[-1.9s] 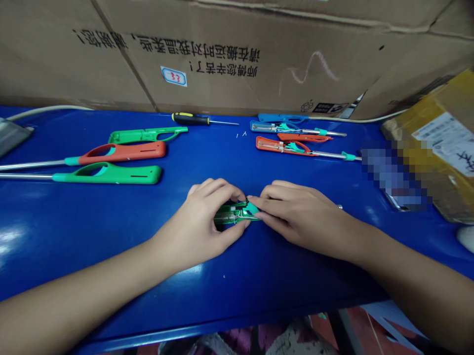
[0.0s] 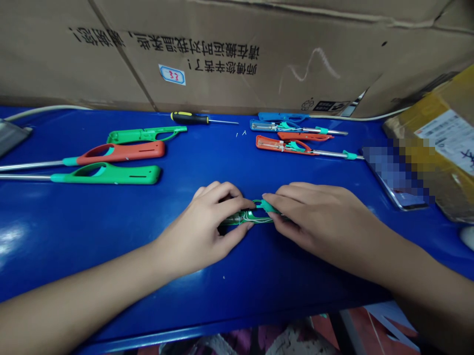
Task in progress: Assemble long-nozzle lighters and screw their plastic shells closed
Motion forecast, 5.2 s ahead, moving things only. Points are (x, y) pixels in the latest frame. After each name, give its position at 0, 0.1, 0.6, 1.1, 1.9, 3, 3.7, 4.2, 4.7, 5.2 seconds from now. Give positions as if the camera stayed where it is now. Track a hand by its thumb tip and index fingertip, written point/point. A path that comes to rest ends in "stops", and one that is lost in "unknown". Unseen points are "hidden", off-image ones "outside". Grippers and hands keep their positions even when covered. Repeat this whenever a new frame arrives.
small teal trigger piece: (267, 207) (265, 209) (259, 213) stops
left hand: (249, 222)/(258, 210) (249, 222)/(259, 210) (249, 221)/(254, 211) (248, 221)/(251, 210) (249, 219)/(255, 207) (248, 220)/(257, 205) (247, 218)/(263, 204) (249, 219)/(262, 200) (248, 220)/(255, 209) (247, 220)/(256, 194)
right hand: (274, 216)/(267, 207) (276, 216)/(266, 209) (275, 220)/(266, 220) (270, 220)/(260, 218) (267, 214)/(266, 219) (275, 216)/(278, 222) (277, 215)/(276, 222) (277, 216)/(278, 224) (277, 217)/(279, 224) (274, 216)/(278, 217)

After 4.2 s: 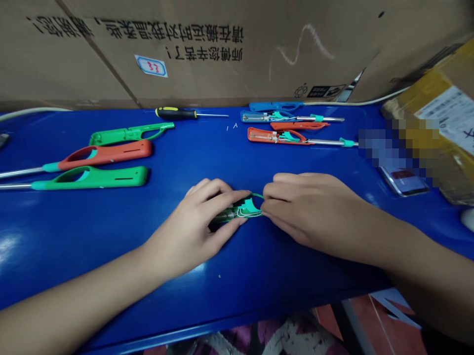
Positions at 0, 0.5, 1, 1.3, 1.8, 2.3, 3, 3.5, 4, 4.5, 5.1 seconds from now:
left hand: (242, 216)/(255, 195) (241, 217)/(248, 205) (240, 217)/(248, 189) (238, 219)/(250, 198) (238, 221)/(251, 201) (244, 221)/(248, 202) (244, 221)/(247, 209) (246, 217)/(251, 203) stops
right hand: (272, 211)/(273, 219) (271, 212)/(274, 219) (268, 212)/(273, 212) (266, 214)/(276, 213) (268, 212)/(267, 200) (261, 219)/(263, 217) (258, 219)/(262, 219) (261, 213)/(267, 215) (252, 210)/(252, 212) (253, 211)/(252, 212) (250, 205)/(249, 210)

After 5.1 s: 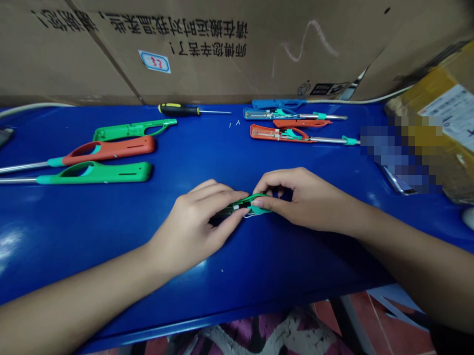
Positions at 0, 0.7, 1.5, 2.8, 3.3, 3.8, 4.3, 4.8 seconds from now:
small teal trigger piece: (256, 209) (254, 204) (261, 202) (259, 207) (258, 205) (257, 205) (258, 199) (255, 197)
left hand: (247, 212)/(252, 198) (243, 210)/(253, 198) (249, 209)/(262, 201) (248, 209)/(255, 201) (247, 210)/(256, 201) (246, 207)/(254, 201) (241, 202)/(250, 199) (238, 198)/(244, 195)
right hand: (253, 201)/(252, 206) (261, 208)/(255, 205) (265, 206)/(259, 206) (259, 201)/(253, 194) (257, 203)/(252, 195) (257, 201)/(254, 193) (255, 195)/(256, 184) (264, 200)/(262, 193)

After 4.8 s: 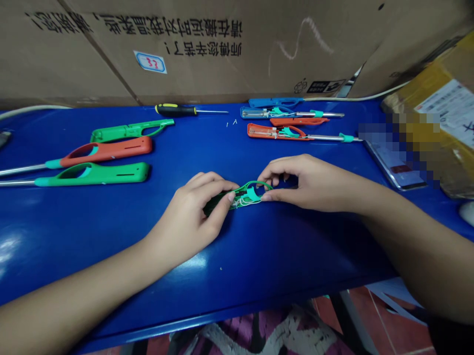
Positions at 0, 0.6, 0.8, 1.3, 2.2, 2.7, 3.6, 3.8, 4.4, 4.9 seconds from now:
left hand: (235, 196)/(241, 193) (243, 205)/(244, 187) (240, 204)/(244, 189) (240, 205)/(244, 188) (238, 204)/(245, 187) (239, 207)/(246, 190) (238, 207)/(245, 185) (237, 206)/(245, 186) (236, 205)/(247, 185) (236, 205)/(249, 189)
right hand: (262, 198)/(259, 191) (268, 194)/(265, 202) (266, 193)/(267, 203) (268, 193)/(267, 203) (264, 193)/(266, 204) (262, 206)/(267, 195) (263, 194)/(267, 201) (264, 191)/(266, 199) (262, 192)/(264, 197) (261, 194)/(269, 201)

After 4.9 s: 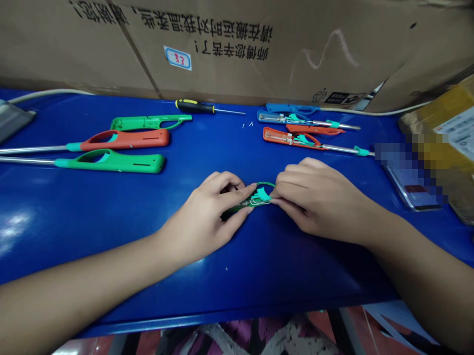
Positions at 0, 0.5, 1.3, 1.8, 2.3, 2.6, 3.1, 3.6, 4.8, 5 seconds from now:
small teal trigger piece: (261, 195) (259, 194) (259, 194) (258, 195) (260, 194) (258, 194) (270, 181) (273, 173) (269, 171) (269, 171)
right hand: (275, 198)/(280, 206) (272, 196)/(273, 203) (272, 196)/(272, 204) (271, 198)/(269, 205) (278, 196)/(275, 206) (276, 196)/(274, 206) (289, 183)/(287, 191) (280, 183)/(278, 181) (269, 194)/(269, 199) (271, 195)/(272, 201)

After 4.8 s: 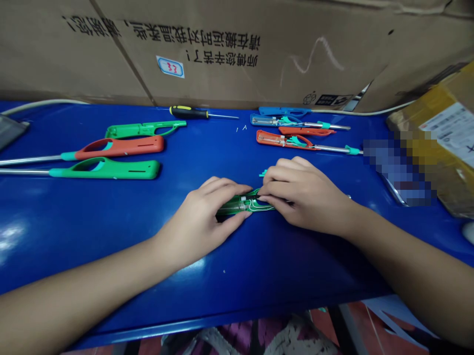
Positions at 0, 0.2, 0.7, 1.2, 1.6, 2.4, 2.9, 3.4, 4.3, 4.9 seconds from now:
left hand: (247, 211)/(256, 194) (249, 212)/(259, 199) (248, 211)/(258, 195) (247, 214)/(252, 183) (246, 213)/(250, 181) (241, 206)/(254, 184) (237, 206)/(251, 186) (236, 206)/(251, 188) (244, 226)/(265, 214) (241, 228)/(259, 213)
right hand: (264, 195)/(264, 201) (266, 197)/(267, 202) (264, 196)/(264, 204) (260, 204)/(253, 199) (262, 216)/(245, 209) (262, 212)/(245, 201) (261, 211)/(247, 201) (270, 206)/(264, 203) (272, 211)/(267, 205) (279, 208)/(274, 201)

